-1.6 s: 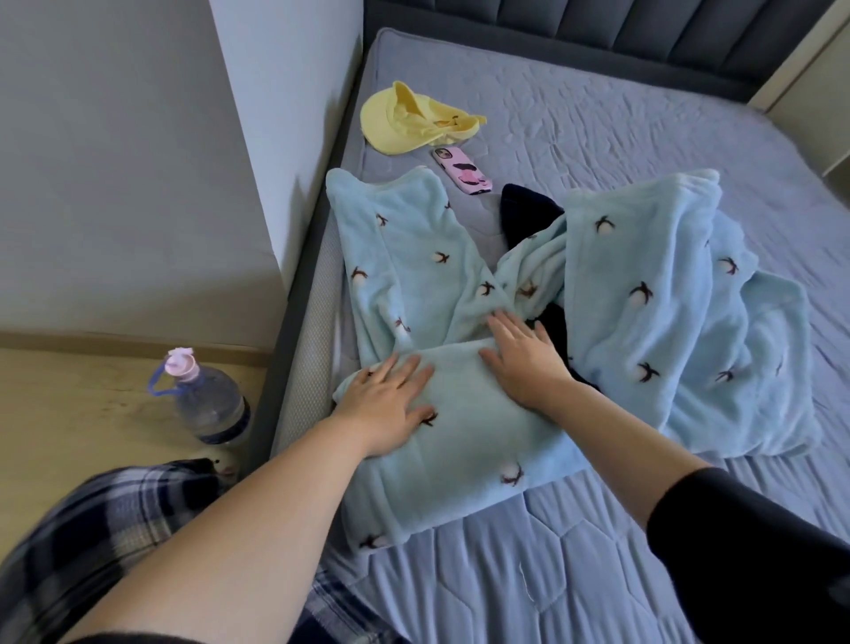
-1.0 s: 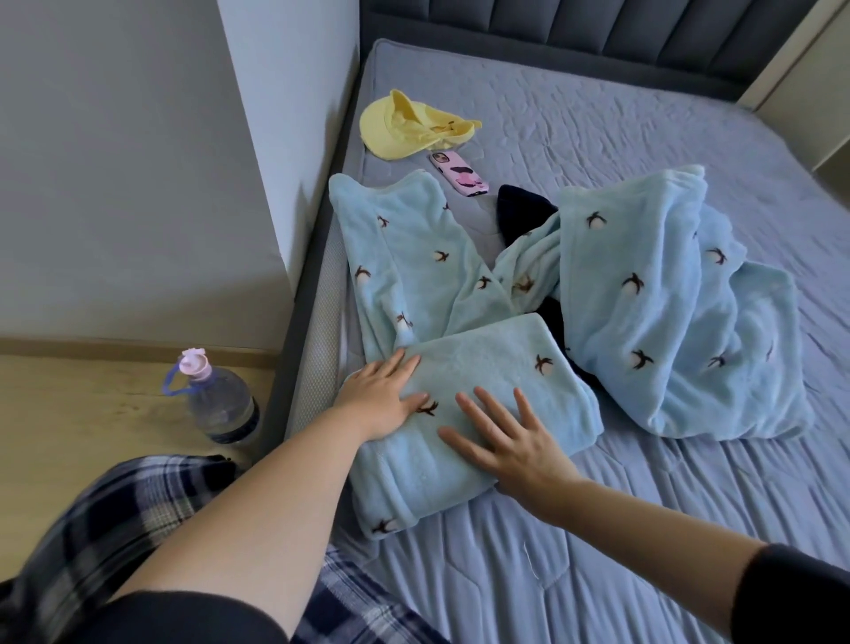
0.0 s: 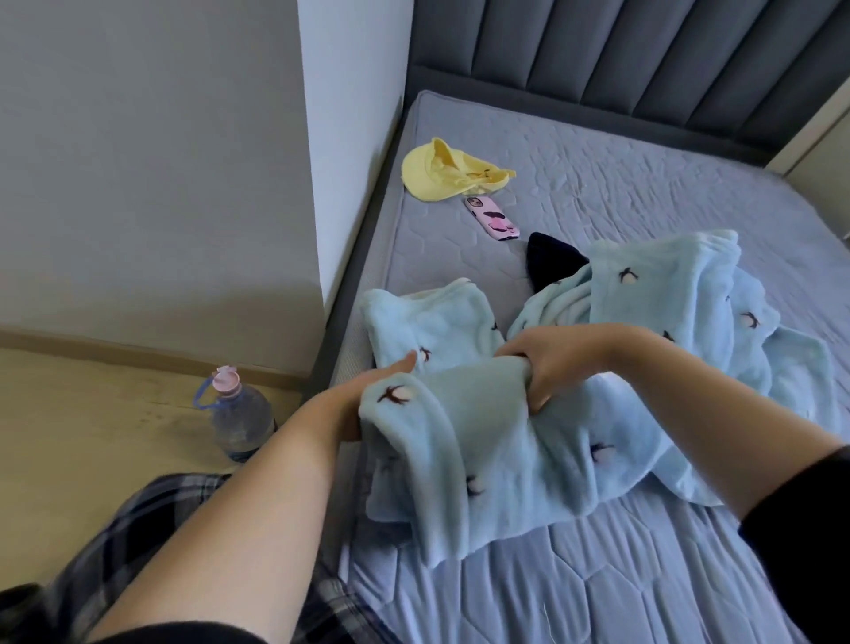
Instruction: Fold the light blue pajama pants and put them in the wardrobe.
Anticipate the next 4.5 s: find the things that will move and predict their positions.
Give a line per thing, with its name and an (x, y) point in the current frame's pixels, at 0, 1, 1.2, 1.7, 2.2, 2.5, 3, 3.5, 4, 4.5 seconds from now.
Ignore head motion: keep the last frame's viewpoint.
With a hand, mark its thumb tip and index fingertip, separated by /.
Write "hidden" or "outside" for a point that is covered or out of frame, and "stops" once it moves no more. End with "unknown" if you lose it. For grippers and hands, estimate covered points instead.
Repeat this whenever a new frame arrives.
light blue pajama pants: (491, 432) (468, 376) (452, 371) (459, 374) (453, 388) (433, 404) (419, 400) stops
left hand: (413, 367)/(424, 403) (363, 325)/(399, 333) (363, 298)/(343, 328) (395, 332)/(363, 346) (391, 344)/(370, 349) (373, 325)/(354, 277) (432, 403)/(421, 357) (404, 388)/(392, 350) (387, 392)/(375, 354) (420, 405)/(418, 359)
right hand: (526, 412)/(499, 392) (454, 300)/(442, 302) (458, 251)/(452, 238) (497, 289)/(500, 307) (488, 324)/(485, 359) (496, 402)/(471, 413) (500, 410)/(504, 407) (529, 390)/(533, 418) (476, 462)/(494, 500) (447, 485)/(462, 509)

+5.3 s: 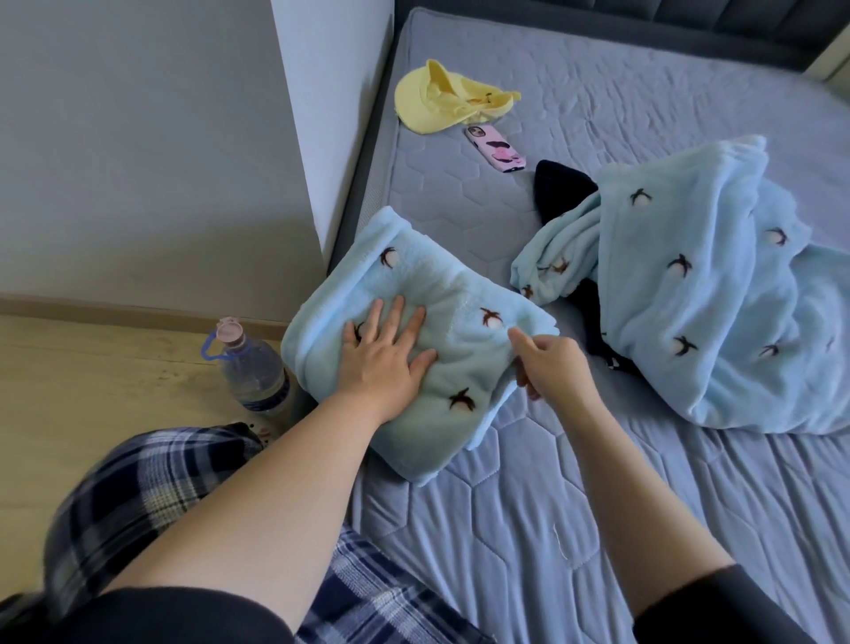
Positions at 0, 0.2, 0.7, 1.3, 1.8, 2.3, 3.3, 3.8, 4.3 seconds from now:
light blue pajama pants: (422, 343) (423, 340) (418, 346) (422, 362) (419, 352) (431, 339) (427, 341) (312, 268) outside
left hand: (429, 345)/(417, 301) (433, 348)/(421, 302) (422, 342)/(424, 299) (339, 291)/(333, 297) (336, 270)/(338, 290) (336, 267)/(332, 291) (414, 296)/(410, 250) (240, 198)/(197, 126) outside
right hand: (512, 334)/(517, 372) (542, 342)/(548, 355) (492, 273)/(492, 248) (402, 267)/(422, 240) (425, 235)/(412, 212) (394, 212)/(406, 223) (431, 259)/(423, 300) (303, 175)/(305, 159) outside

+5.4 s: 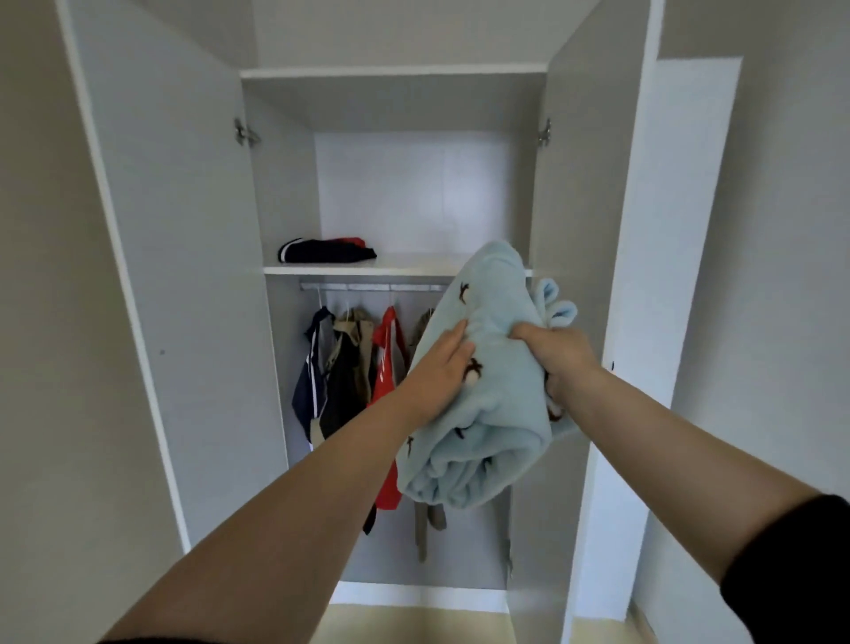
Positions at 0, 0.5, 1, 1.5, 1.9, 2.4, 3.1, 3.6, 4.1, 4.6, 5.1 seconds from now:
light blue pajama pants: (486, 378) (414, 241) (410, 219) (406, 240) (396, 239) (397, 241) (394, 237) (395, 241) (395, 241) hidden hidden
left hand: (471, 337)/(465, 315) (405, 234)/(402, 222) (407, 207)/(408, 204) (411, 240)/(408, 238) (394, 239)/(392, 234) (397, 240)/(394, 238) (398, 254)/(397, 239) (419, 265)/(415, 259) (486, 347)/(496, 320) (813, 590)/outside unknown
right hand: (507, 329)/(518, 327) (432, 227)/(434, 231) (436, 209)/(435, 217) (420, 237)/(428, 244) (408, 236)/(409, 239) (407, 234)/(406, 234) (412, 251)/(416, 244) (436, 258)/(441, 261) (532, 344)/(538, 334) outside unknown

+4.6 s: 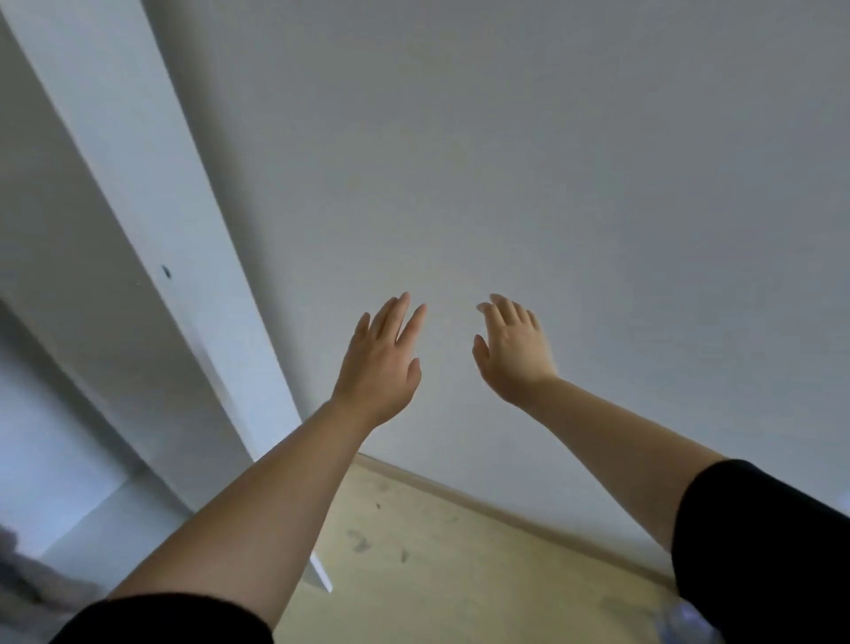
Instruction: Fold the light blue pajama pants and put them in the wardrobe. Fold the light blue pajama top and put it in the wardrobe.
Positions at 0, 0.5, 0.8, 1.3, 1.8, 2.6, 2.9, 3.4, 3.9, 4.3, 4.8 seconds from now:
left hand: (413, 356)/(416, 304) (756, 419)/(757, 368) (774, 412)/(775, 366) (760, 439)/(761, 394) (738, 510)/(731, 470) outside outside outside outside outside outside
right hand: (479, 334)/(481, 304) (833, 416)/(835, 387) (842, 410)/(839, 375) (819, 434)/(802, 394) (778, 519)/(768, 479) outside outside outside outside outside outside

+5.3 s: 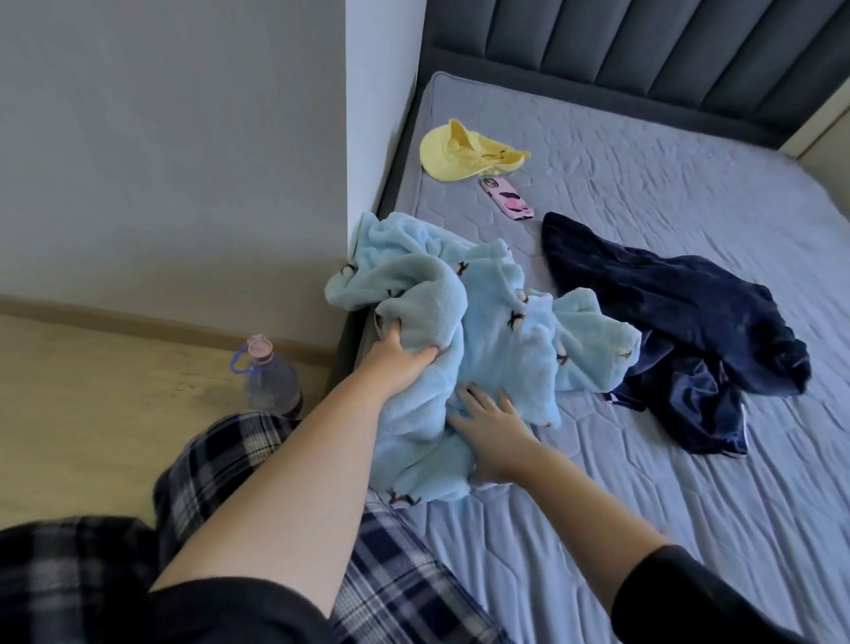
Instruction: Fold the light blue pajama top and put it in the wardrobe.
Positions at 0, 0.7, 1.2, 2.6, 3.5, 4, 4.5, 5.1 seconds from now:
light blue pajama top: (458, 345) (461, 342) (446, 327) (407, 252) hidden hidden hidden hidden
left hand: (440, 343)/(398, 310) (451, 408)/(463, 389) (392, 330)/(387, 332) (303, 73)/(301, 73) unknown
right hand: (466, 483)/(439, 406) (490, 366)/(485, 362) (461, 403)/(450, 325) (362, 94)/(361, 67) unknown

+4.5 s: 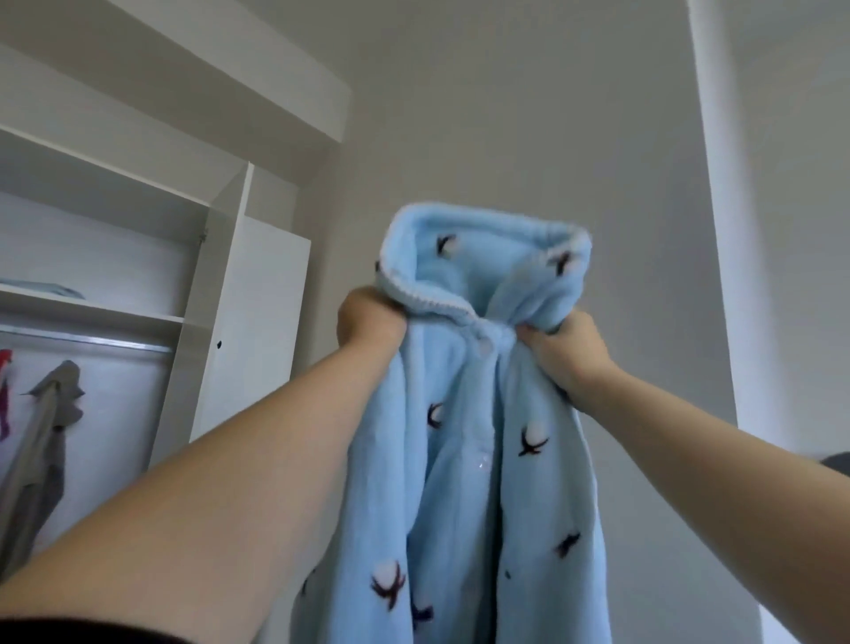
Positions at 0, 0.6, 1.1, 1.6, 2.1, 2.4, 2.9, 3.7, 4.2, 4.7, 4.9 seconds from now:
light blue pajama top: (471, 438) (481, 501) (483, 514) outside (512, 618) (517, 555) (509, 595) (533, 559) outside outside hidden
left hand: (392, 294)/(396, 314) (404, 336)/(418, 343) (417, 343)/(426, 347) (485, 579)/(497, 548) (444, 443)/(448, 433) (439, 414)/(427, 387) (459, 416)/(449, 403) (467, 383)/(469, 358) (653, 286)/(647, 267) outside outside
right hand: (516, 327)/(518, 320) (571, 363)/(563, 365) (584, 381)/(559, 383) (493, 469)/(502, 468) (579, 467)/(598, 460) (594, 402)/(595, 395) (603, 447)/(587, 456) (639, 386)/(648, 390) outside outside outside

